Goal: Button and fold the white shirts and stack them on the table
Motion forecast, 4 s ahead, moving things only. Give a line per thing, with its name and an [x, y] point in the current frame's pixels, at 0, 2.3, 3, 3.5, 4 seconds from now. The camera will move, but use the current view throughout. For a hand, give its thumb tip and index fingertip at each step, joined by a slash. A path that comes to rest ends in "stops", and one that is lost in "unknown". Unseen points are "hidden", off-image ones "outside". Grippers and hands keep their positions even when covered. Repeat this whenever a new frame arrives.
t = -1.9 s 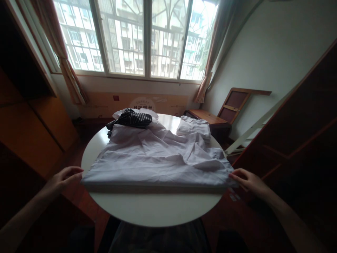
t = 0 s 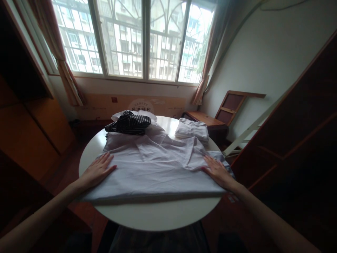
left hand: [114, 167]/[112, 157] [112, 152]/[107, 157] [112, 156]/[107, 148] [135, 148]/[136, 142] [130, 159]/[131, 151]
right hand: [201, 168]/[201, 160] [199, 148]/[198, 155] [198, 152]/[200, 148] [175, 149]/[172, 142] [183, 159]/[181, 154]

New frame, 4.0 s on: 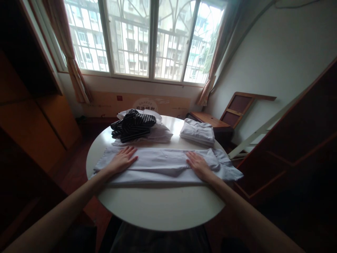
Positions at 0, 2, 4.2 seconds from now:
white shirt: [163, 167] [186, 165] [177, 167]
left hand: [136, 157]/[136, 149] [177, 154]/[179, 154] unknown
right hand: [189, 160]/[186, 154] [176, 159]/[176, 158] [191, 146]/[189, 148]

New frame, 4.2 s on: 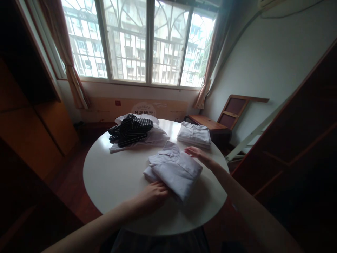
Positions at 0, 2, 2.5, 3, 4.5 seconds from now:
white shirt: [174, 170] [166, 161] [171, 160] hidden [195, 128]
black striped shirt: [131, 131] [131, 131] [131, 131] [131, 131] [137, 124]
right hand: [186, 149]/[185, 151] [176, 152]/[175, 152] [179, 154]/[175, 155] unknown

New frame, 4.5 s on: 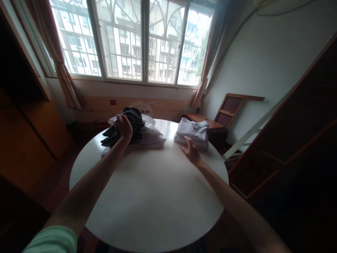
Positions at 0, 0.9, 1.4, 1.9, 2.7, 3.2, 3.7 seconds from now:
black striped shirt: [128, 126] [149, 194] [150, 196] [161, 174] [159, 171] [160, 178] [158, 171]
left hand: [132, 117]/[134, 118] [145, 161]/[149, 169] [148, 174]/[153, 162] [111, 156]/[107, 154] [115, 173]/[117, 173] [106, 165]/[103, 168] [132, 166]/[128, 153]

